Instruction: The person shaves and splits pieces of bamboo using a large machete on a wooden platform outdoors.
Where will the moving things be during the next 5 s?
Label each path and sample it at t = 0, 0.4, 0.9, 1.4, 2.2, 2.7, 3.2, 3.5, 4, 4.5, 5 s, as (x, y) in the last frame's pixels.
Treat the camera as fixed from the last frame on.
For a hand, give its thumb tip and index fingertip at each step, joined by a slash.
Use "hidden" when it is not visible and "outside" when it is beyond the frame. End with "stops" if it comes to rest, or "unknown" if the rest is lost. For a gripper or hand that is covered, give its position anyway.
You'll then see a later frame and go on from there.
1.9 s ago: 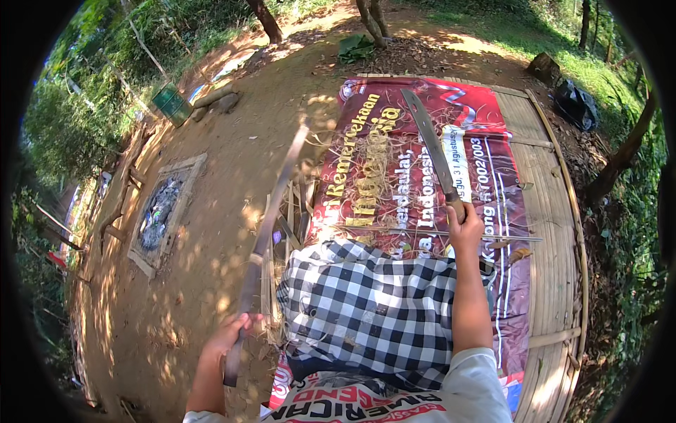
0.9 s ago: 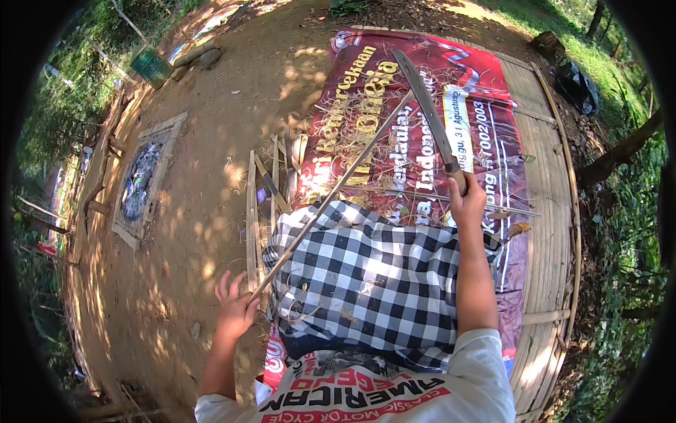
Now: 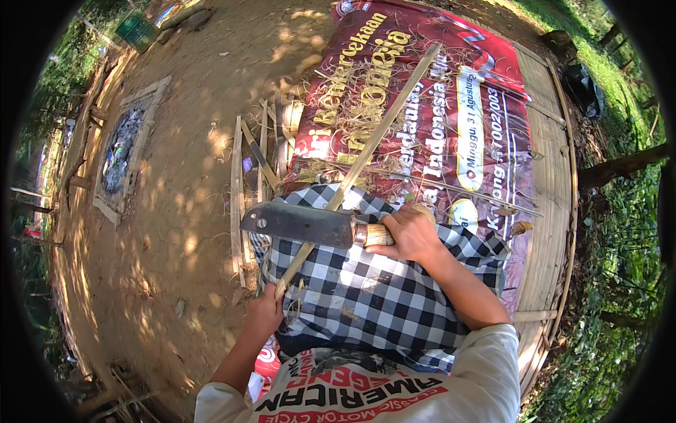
large machete with wooden handle: (330, 228) (345, 207) (338, 215) (321, 225) (416, 149) (399, 165) (482, 113) (483, 119) (512, 141) (494, 126) (464, 116)
long thin bamboo strip: (346, 186) (355, 180) (355, 177) (356, 173) (337, 183) (348, 195) (338, 181) (318, 181) (234, 167) (293, 164) (371, 192)
left hand: (281, 294)/(274, 292) (283, 291)/(276, 290) (281, 287)/(275, 286) (279, 283)/(276, 283) (242, 287)/(238, 286) (241, 307)/(236, 303) (243, 315)/(240, 317) (279, 314)/(275, 330) (228, 275)/(234, 272) (256, 303)/(256, 313) (275, 312)/(268, 313)
right hand: (371, 249)/(391, 227) (393, 227)/(411, 200) (377, 231)/(399, 211) (358, 242)/(382, 222) (435, 178)/(459, 174) (424, 191)/(450, 180) (479, 158)/(477, 170) (480, 159)/(479, 172) (504, 160)/(486, 173) (484, 158)/(473, 173) (455, 171)/(457, 172)

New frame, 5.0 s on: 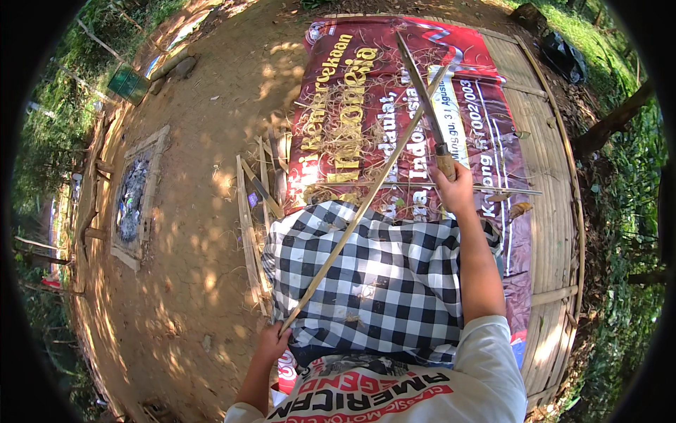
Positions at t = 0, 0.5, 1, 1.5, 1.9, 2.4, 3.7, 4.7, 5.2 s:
large machete with wooden handle: (430, 114) (350, 232) (338, 267) (449, 128) (348, 239) (387, 224) (355, 236) (392, 161) (417, 147)
long thin bamboo strip: (364, 206) (371, 212) (374, 225) (381, 216) (371, 208) (378, 204) (377, 200) (365, 182) (363, 175)
left hand: (289, 330)/(283, 332) (299, 335)/(288, 336) (302, 335)/(292, 332) (302, 331)/(293, 327) (301, 332)/(292, 332) (304, 330)/(296, 330) (302, 329)/(296, 328) (295, 324)/(291, 325) (294, 314)/(291, 314)
right hand: (432, 169)/(437, 169) (390, 257)/(411, 238) (375, 284)/(396, 262) (470, 184)/(490, 182) (386, 258)/(409, 237) (418, 234)/(438, 205) (389, 244)/(413, 222) (414, 199)/(440, 189) (445, 181)/(467, 164)

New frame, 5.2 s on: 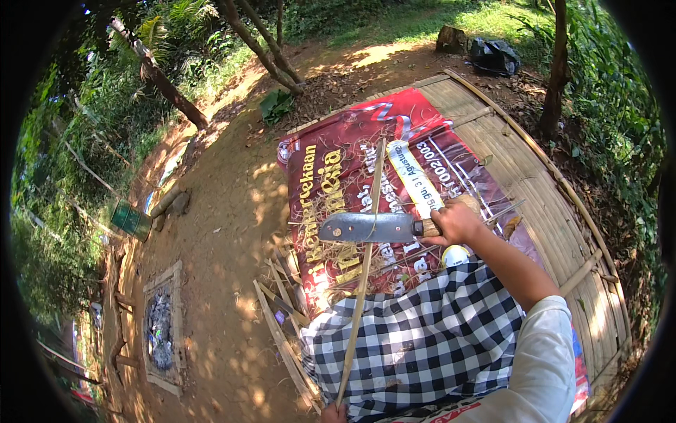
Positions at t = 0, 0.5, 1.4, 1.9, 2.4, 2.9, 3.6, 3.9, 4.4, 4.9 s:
large machete with wooden handle: (393, 227) (371, 317) (370, 321) (400, 212) (384, 233) (391, 216) (402, 185) (376, 311) (402, 173) (388, 209)
right hand: (425, 244)/(439, 220) (408, 312)/(412, 290) (402, 311)/(401, 287) (436, 235)/(449, 216) (425, 236)/(431, 210) (432, 240)/(445, 217) (441, 215)/(451, 197) (413, 291)/(408, 276) (444, 198)/(450, 182) (439, 207)/(439, 190)

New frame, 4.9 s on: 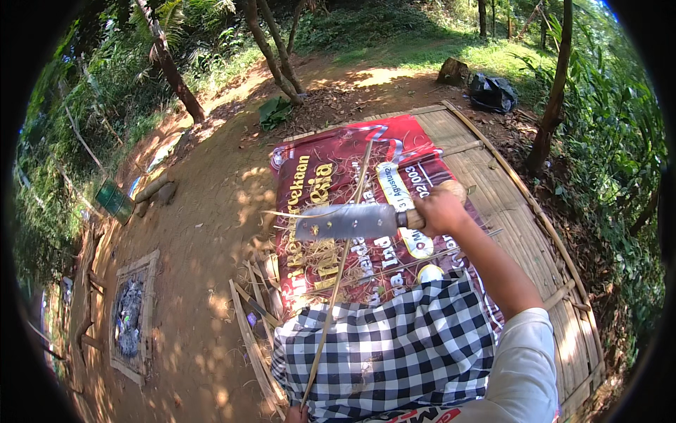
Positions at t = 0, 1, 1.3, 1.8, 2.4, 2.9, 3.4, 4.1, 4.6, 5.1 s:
large machete with wooden handle: (375, 221) (415, 203) (422, 216) (427, 236) (369, 290) (379, 283) (391, 269) (397, 262) (372, 287) (373, 292)
long thin bamboo strip: (341, 269) (350, 262) (361, 276) (371, 296) (368, 305) (371, 308) (386, 313) (385, 309) stops
left hand: (308, 404)/(306, 408) (307, 411)/(304, 413) (310, 409)/(306, 411) (315, 413)/(304, 412) (315, 413)/(309, 414) (315, 412)/(311, 414) (315, 414)/(308, 417) (315, 415)/(314, 421) stops
right hand: (422, 225)/(424, 210) (434, 255)/(439, 251) (428, 270)/(432, 272) (440, 308)/(441, 299) (407, 332)/(404, 324) (408, 326)/(409, 317) (410, 319)/(413, 309) (414, 316)/(416, 308) (399, 336)/(401, 326) (404, 341)/(403, 332)

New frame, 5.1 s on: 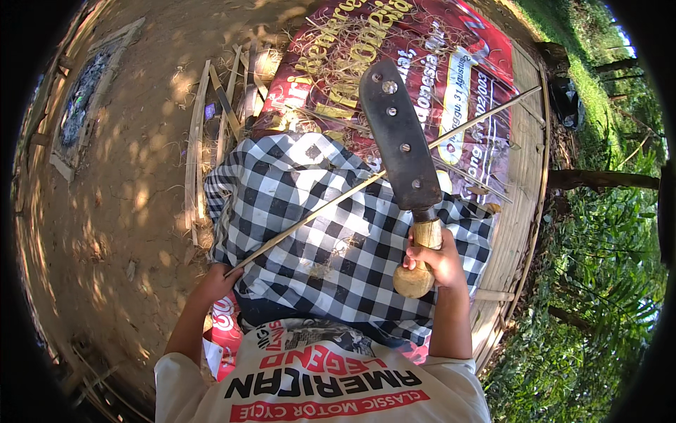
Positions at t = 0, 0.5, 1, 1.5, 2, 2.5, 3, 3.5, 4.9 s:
large machete with wooden handle: (410, 169) (404, 171) (395, 175) (380, 185) (330, 204) (328, 205) (336, 205) (329, 217) (333, 225)
long thin bamboo strip: (375, 178) (373, 177) (367, 178) (361, 182) (357, 180) (356, 178) (358, 177) (356, 184) (354, 185)
left hand: (242, 271)/(233, 277) (243, 271)/(231, 276) (240, 272)/(226, 277) (244, 273)/(230, 278) (247, 268)/(231, 273) (249, 266)/(237, 264) (251, 266)/(238, 266) (252, 265)/(235, 269) (255, 267)/(238, 273)
right hand: (409, 252)/(411, 240) (405, 255)/(407, 243) (397, 258)/(398, 248) (392, 266)/(392, 253) (365, 279)/(363, 270) (356, 282)/(354, 271) (356, 280)/(353, 269) (354, 291)/(346, 279) (347, 299)/(346, 287)

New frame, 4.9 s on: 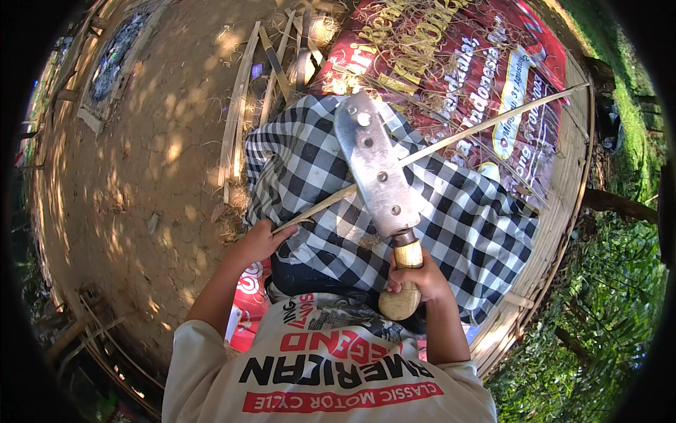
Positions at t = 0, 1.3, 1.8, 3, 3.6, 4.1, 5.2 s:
large machete with wooden handle: (388, 197) (441, 160) (442, 163) (386, 193) (390, 191) (387, 194) (383, 200)
right hand: (392, 277)/(392, 263) (438, 239)/(440, 228) (424, 242)/(427, 232) (399, 268)/(394, 255) (400, 267)/(398, 257) (402, 272)/(397, 261) (394, 273)/(392, 263)

